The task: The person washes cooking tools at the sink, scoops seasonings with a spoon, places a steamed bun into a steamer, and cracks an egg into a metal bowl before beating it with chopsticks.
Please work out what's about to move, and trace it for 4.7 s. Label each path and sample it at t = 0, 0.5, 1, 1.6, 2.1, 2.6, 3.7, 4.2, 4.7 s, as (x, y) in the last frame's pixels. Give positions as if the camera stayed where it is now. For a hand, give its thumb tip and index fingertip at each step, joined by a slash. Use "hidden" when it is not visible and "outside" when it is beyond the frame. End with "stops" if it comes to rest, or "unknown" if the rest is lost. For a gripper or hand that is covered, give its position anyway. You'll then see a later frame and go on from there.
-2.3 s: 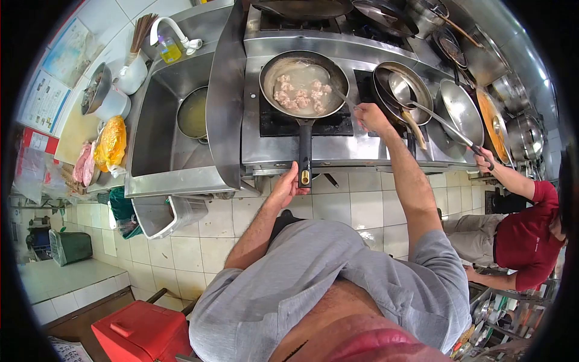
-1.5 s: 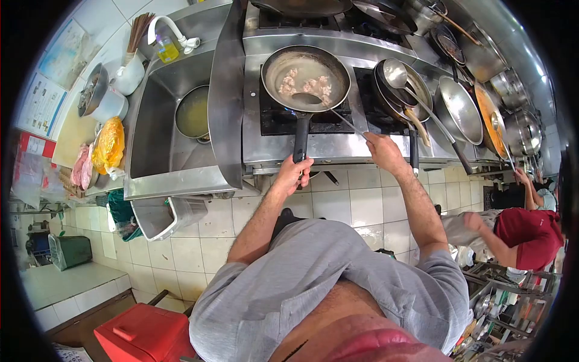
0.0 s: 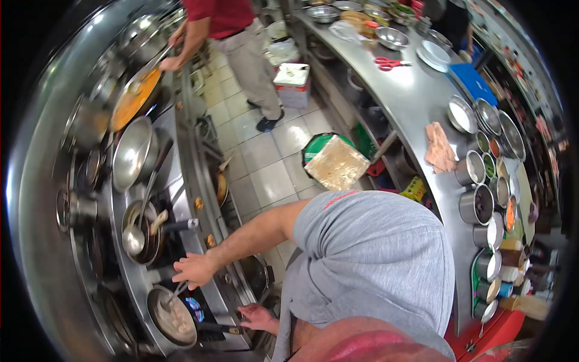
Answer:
steel mixing bowl: (392, 38) (392, 38) (392, 38) (392, 38) (392, 38) (392, 38) (405, 44) (430, 68) hidden
left hand: (239, 326)/(238, 310) (262, 195)/(268, 197) (281, 118)/(284, 123) (304, 92)/(305, 97) (334, 28)/(333, 31) (315, 8)/(309, 5) outside outside unknown
right hand: (195, 290)/(178, 281) (385, 113)/(386, 105) (397, 120)/(404, 109) (397, 118)/(404, 108) (393, 72)/(399, 65) (400, 59)/(404, 55) (406, 51)/(409, 49) (422, 75)/(429, 74) unknown

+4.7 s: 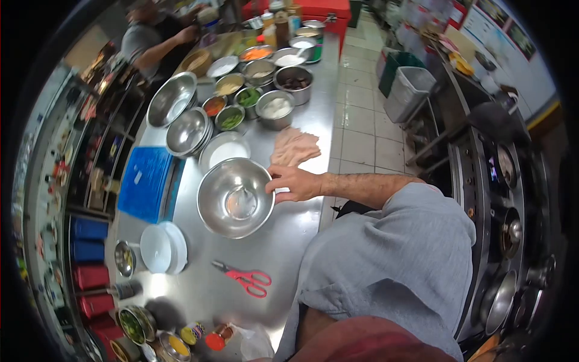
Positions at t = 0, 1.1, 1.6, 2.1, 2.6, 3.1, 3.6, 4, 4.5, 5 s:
steel mixing bowl: hidden (446, 79) (473, 73) (485, 92) (491, 103) (493, 107) (489, 103) (484, 90) (460, 50) (379, 57)
white egg: hidden (428, 83) (458, 69) (474, 84) (481, 95) (483, 101) hidden hidden hidden (379, 54)
white faucet handle: hidden (507, 121) (507, 121) (507, 121) (508, 119) (508, 117) (508, 114) (506, 109) (491, 62) hidden

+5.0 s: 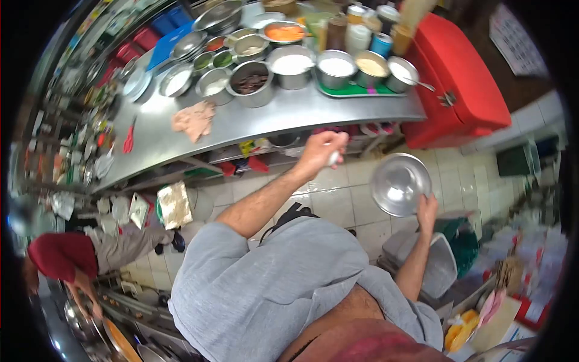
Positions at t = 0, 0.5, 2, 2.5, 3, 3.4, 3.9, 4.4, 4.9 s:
steel mixing bowl: (401, 185) (229, 129) (178, 118) (182, 123) stops
white egg: (333, 158) (211, 187) (242, 131) (237, 134) (240, 134) (235, 133) (170, 114) stops
left hand: (347, 139)/(346, 146) (202, 170)/(205, 172) (164, 130)/(161, 128) (157, 134)/(159, 135) (158, 125)/(157, 122) (157, 122)/(157, 119) (163, 122)/(170, 106) (170, 122)/(174, 112) (175, 120)/(178, 110)
right hand: (422, 198)/(423, 194) (245, 123)/(243, 116) (233, 136)/(245, 123) (229, 137)/(241, 129) (234, 134)/(246, 130) (233, 132)/(242, 129) (176, 103)/(174, 110) (171, 121)/(175, 111) (171, 121)/(176, 110)

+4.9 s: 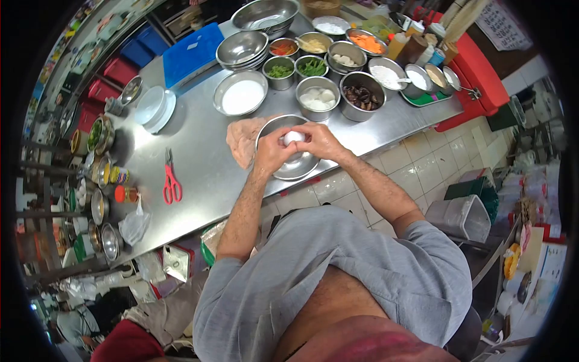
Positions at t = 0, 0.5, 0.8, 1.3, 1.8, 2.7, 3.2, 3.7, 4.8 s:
white egg: (293, 138) (294, 137) (288, 129) (399, 138) (471, 222) (514, 216) hidden hidden hidden
wooden chopsticks: hidden hidden hidden hidden hidden hidden hidden (508, 317) (465, 332)
left hand: (296, 144)/(290, 131) (292, 144)/(289, 130) (281, 145)/(285, 126) (392, 149)/(395, 122) (473, 204)/(481, 191) (508, 226)/(511, 223) (510, 258)/(512, 258) (507, 266)/(508, 266) (503, 278)/(504, 279)
right hand: (296, 147)/(293, 131) (299, 143)/(294, 128) (301, 139)/(290, 128) (408, 142)/(400, 128) (473, 216)/(473, 216) (514, 221)/(510, 221) (502, 317)/(501, 317) (509, 324)/(509, 325) (476, 335)/(473, 341)

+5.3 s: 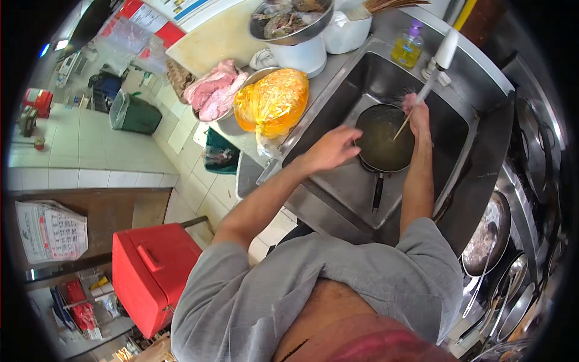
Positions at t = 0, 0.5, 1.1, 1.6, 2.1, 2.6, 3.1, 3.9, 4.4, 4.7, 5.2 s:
wooden chopsticks: (404, 122) (428, 88) (278, 151) (208, 211) (242, 205) (230, 217) (212, 265) (228, 259) (202, 206) (182, 203) (309, 178)
light gray trash bin: (248, 176) (248, 176) (248, 176) (248, 176) (258, 169) (254, 193) (222, 227) (232, 216) (220, 169) (210, 163) (210, 163)
trash bin with green liner: (221, 152) (221, 152) (221, 152) (221, 152) (221, 152) (221, 152) (221, 152) (266, 158) (260, 171) (268, 176) (268, 176)
left hand: (358, 152)/(361, 134) (431, 101)/(431, 103) (279, 166)/(279, 164) (208, 206)/(214, 209) (240, 199)/(244, 200) (224, 213)/(229, 213) (201, 261)/(207, 256) (216, 260)/(222, 258) (191, 204)/(198, 203) (173, 194)/(183, 193) (319, 165)/(328, 157)
right hand: (410, 95)/(408, 94) (432, 101)/(428, 95) (451, 72)/(446, 74) (262, 157)/(270, 145) (226, 189)/(229, 178) (220, 163)/(224, 158) (239, 160)/(244, 160) (280, 164)/(295, 163) (261, 197)/(265, 184) (243, 206)/(245, 201) (412, 127)/(415, 124)

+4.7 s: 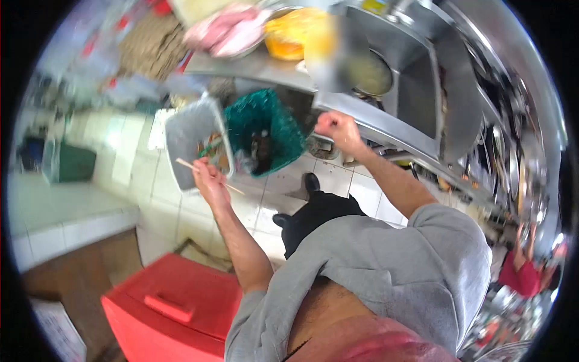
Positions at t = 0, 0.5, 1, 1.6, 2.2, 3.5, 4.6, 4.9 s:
white faucet handle: (405, 19) (405, 19) (406, 20) (407, 19) (463, 39) hidden hidden hidden
wooden chopsticks: (210, 176) (393, 71) (413, 39) (415, 37) (445, 62) (461, 295) (463, 318) (451, 340)
left hand: (193, 165)/(206, 161) (399, 58)/(397, 56) (422, 25)/(420, 26) (419, 24)/(417, 25) (447, 72)/(450, 69) (458, 289)/(458, 287) (460, 319)/(460, 316) (447, 340)/(448, 336)
right hand: (320, 128)/(321, 122) (416, 44)/(414, 43) (412, 17)/(409, 21) (403, 17)/(405, 18) (440, 64)/(433, 64) (452, 298)/(453, 297) (453, 327)/(451, 330) (438, 346)/(435, 348)

